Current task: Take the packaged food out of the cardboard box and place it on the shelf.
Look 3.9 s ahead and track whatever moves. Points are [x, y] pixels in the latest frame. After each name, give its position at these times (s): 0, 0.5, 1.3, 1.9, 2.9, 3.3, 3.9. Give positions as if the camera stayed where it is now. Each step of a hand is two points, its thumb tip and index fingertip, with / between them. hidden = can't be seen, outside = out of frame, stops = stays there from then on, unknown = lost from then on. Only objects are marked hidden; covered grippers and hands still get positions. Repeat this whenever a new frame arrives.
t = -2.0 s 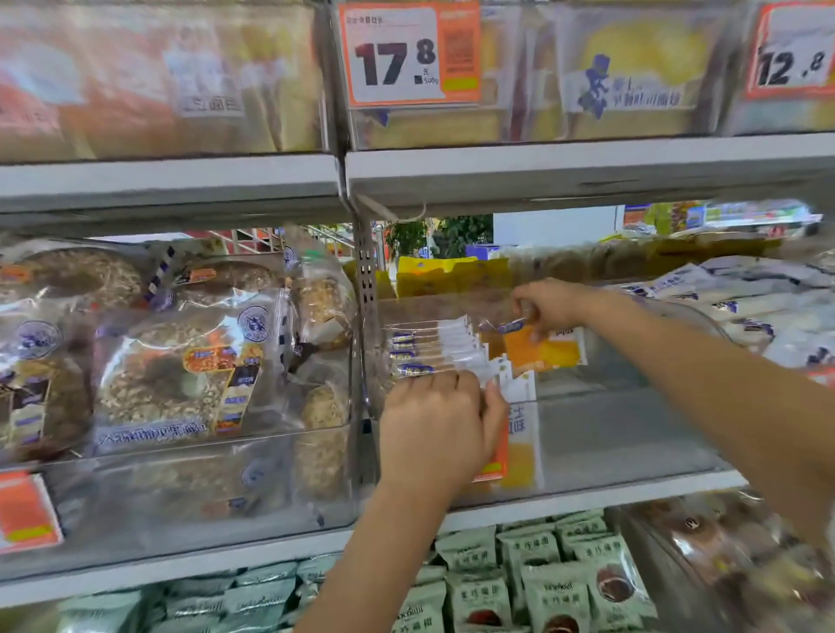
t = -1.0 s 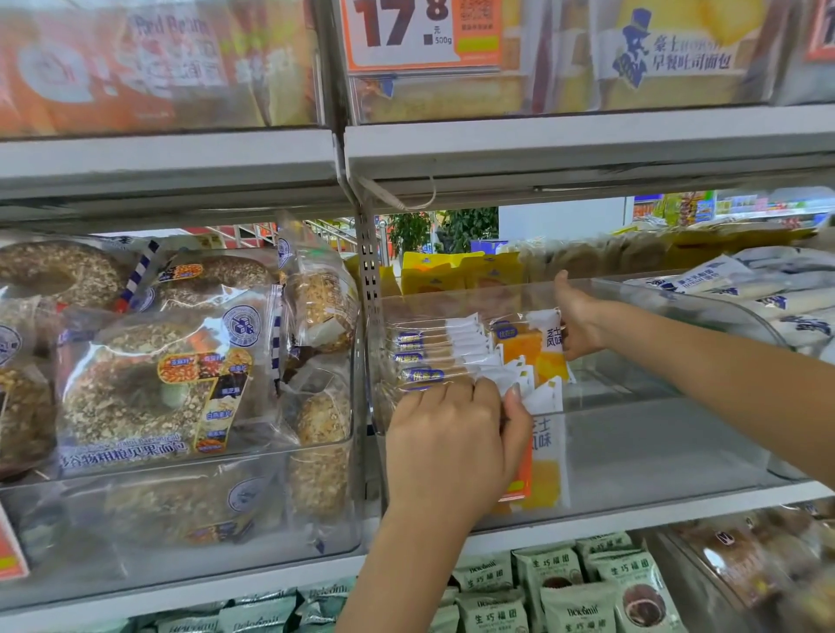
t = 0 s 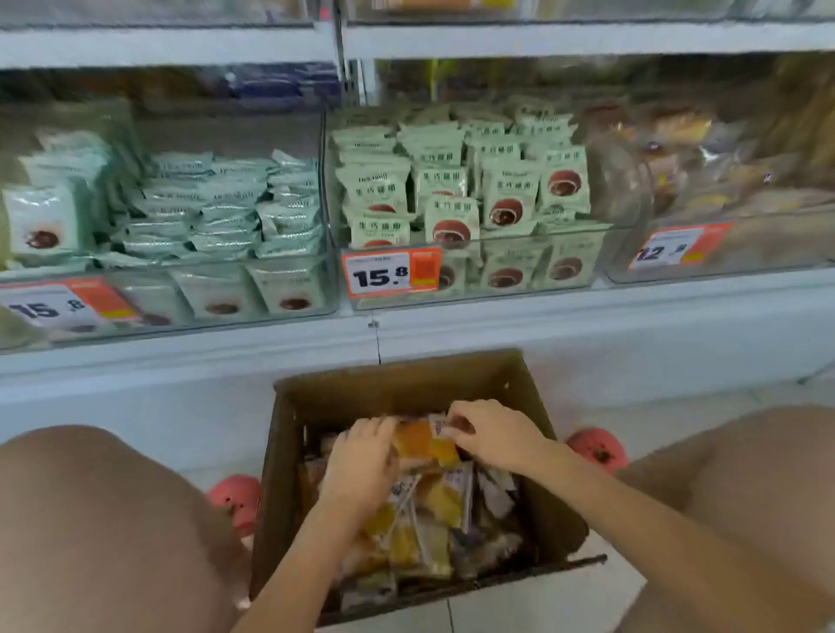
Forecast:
orange cheese toast packet: hidden [359, 487] [391, 485] [398, 423] outside outside outside
left hand: [393, 452]/[397, 419] [337, 517]/[324, 494] [319, 436]/[351, 466] [344, 352]/[348, 402] outside outside outside
right hand: [439, 424]/[447, 427] [374, 491]/[401, 492] [441, 433]/[425, 449] [404, 406]/[406, 334] outside outside outside

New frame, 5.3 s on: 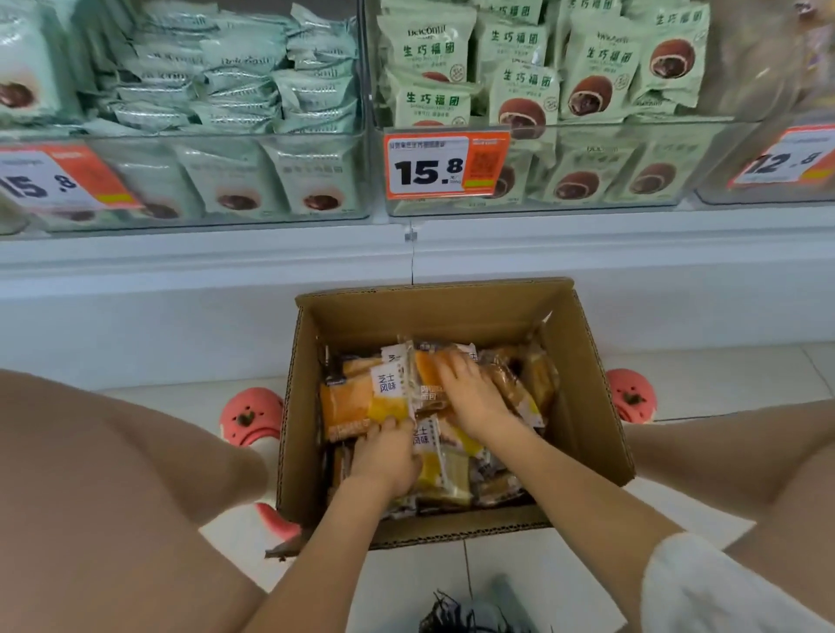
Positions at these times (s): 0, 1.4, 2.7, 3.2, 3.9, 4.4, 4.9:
orange cheese toast packet: [441, 376] [612, 100] hidden hidden hidden outside outside
left hand: [419, 448]/[412, 422] [394, 161]/[445, 174] unknown
right hand: [451, 408]/[438, 351] [590, 96]/[594, 52] unknown

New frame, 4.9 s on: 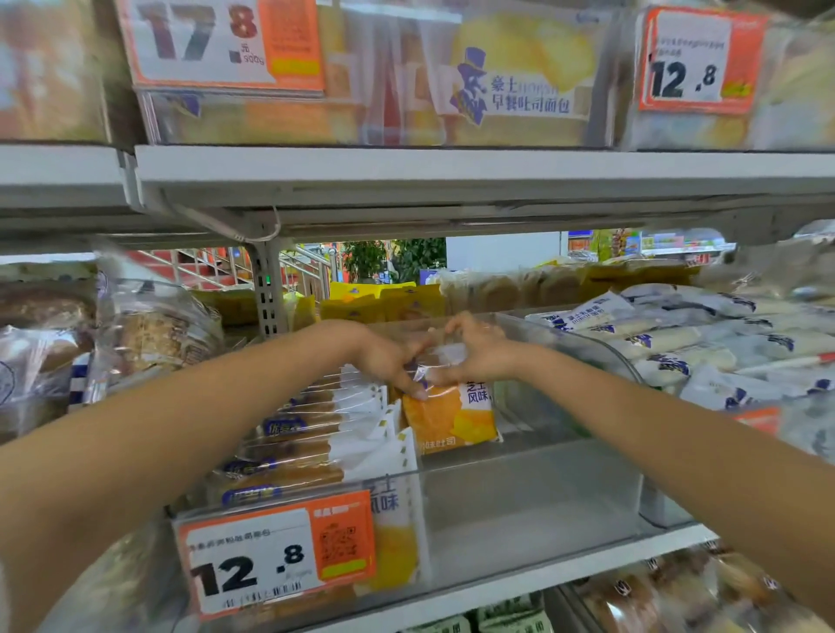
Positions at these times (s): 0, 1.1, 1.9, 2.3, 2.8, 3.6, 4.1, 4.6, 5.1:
orange cheese toast packet: hidden hidden outside outside outside outside outside [429, 307] [458, 402]
left hand: [427, 392]/[433, 331] outside outside outside unknown
right hand: [423, 376]/[443, 332] outside outside outside outside outside outside [457, 319]/[463, 263] [455, 415]/[443, 372]

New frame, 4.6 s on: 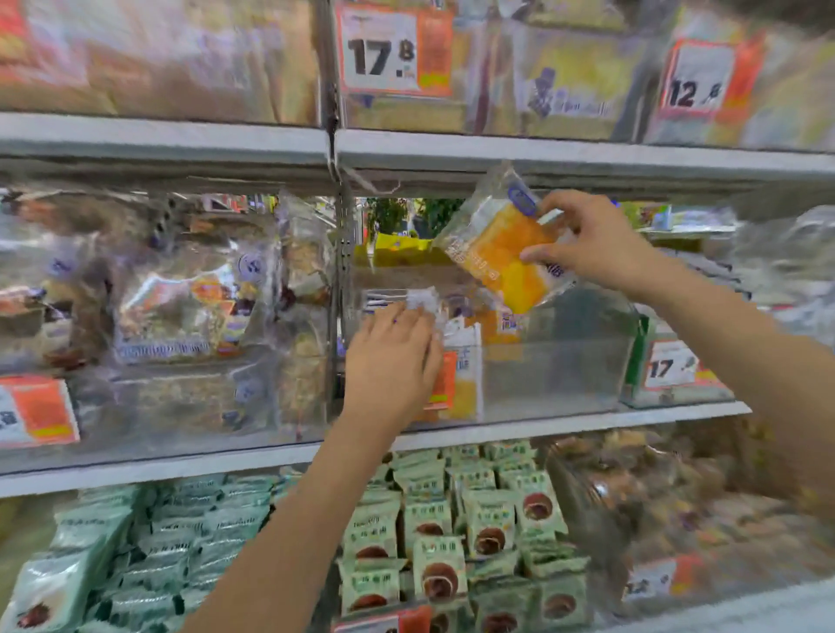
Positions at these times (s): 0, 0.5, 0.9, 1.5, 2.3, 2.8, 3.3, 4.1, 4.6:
orange cheese toast packet: [504, 244] [498, 325] [495, 335] [505, 335] [505, 335] [505, 335] [505, 335] [505, 335] hidden
orange cheese toast packet: outside outside outside outside outside outside outside [562, 260] [507, 328]
left hand: [429, 328]/[419, 336] [425, 330]/[413, 337] [426, 329]/[414, 340] outside outside outside outside [434, 332]/[424, 338] [429, 327]/[409, 345]
right hand: [517, 255]/[524, 218] [495, 334]/[487, 305] [490, 339]/[482, 294] outside outside outside outside [543, 260]/[574, 234] [480, 342]/[473, 311]

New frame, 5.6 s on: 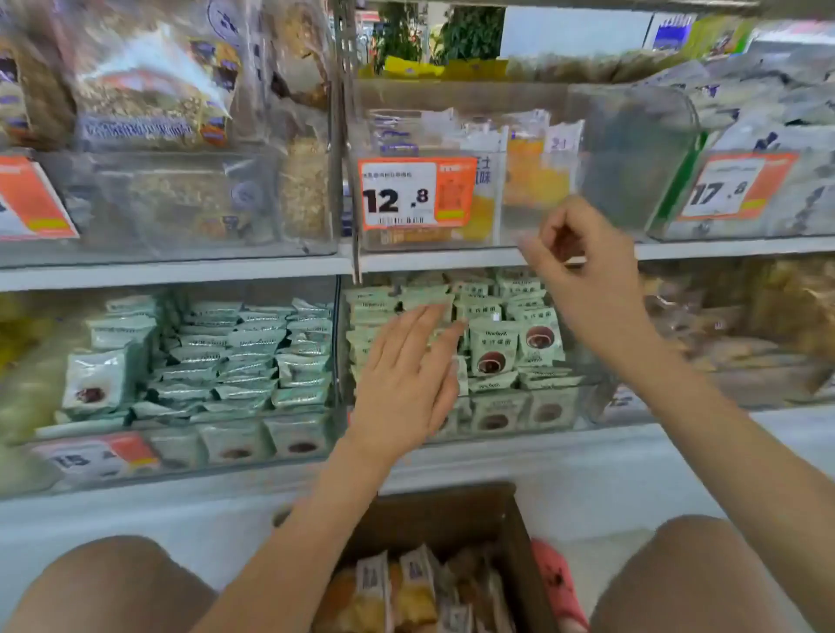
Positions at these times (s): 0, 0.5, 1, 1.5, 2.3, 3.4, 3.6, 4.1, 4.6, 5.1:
orange cheese toast packet: outside outside outside outside [397, 550] [552, 139] [539, 166] [543, 172] [550, 168] [550, 168]
left hand: [450, 351]/[456, 314] outside/[338, 632] outside outside [341, 543]/[361, 527] [452, 115]/[432, 123] [451, 118]/[434, 124] [450, 120]/[435, 126] [456, 288]/[459, 256] [344, 630]/[334, 595]
right hand: [516, 234]/[541, 253] outside/[433, 629] outside outside [409, 545]/[410, 469] [532, 149]/[519, 118] [516, 165]/[507, 131] [520, 167]/[511, 138] [508, 224]/[518, 224] outside/[422, 581]

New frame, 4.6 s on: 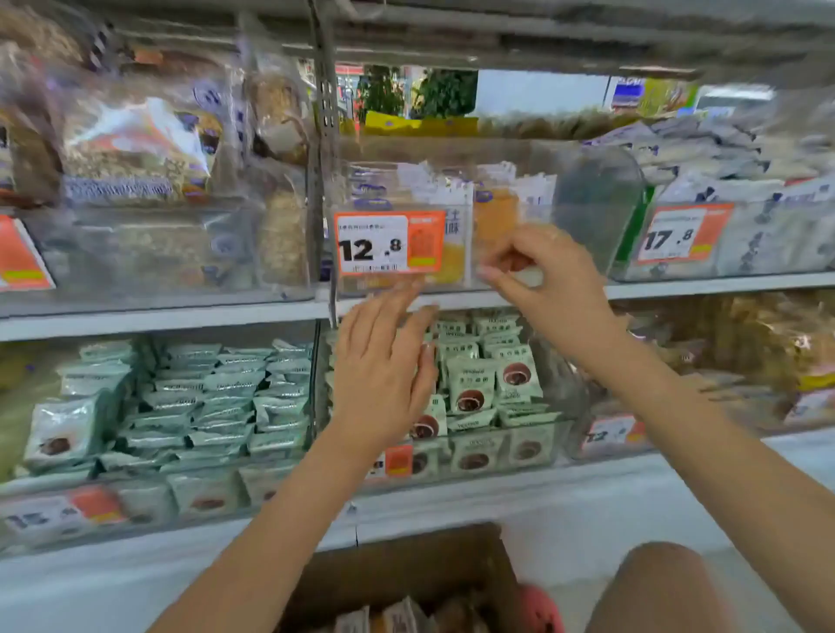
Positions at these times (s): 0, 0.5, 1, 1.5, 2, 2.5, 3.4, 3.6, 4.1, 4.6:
orange cheese toast packet: [350, 623] [350, 623] outside outside outside [412, 506] [523, 213] [510, 226] [511, 218] [512, 205]
left hand: [427, 332]/[430, 301] outside outside outside [298, 625]/outside [345, 486]/[357, 510] [399, 175]/[387, 196] [400, 177]/[389, 198] [401, 176]/[390, 199] [407, 274]/[411, 235]
right hand: [475, 271]/[484, 271] outside outside outside outside [408, 541]/[404, 488] [511, 209]/[509, 185] [499, 214]/[494, 188] [500, 219]/[501, 176] [478, 263]/[485, 247]

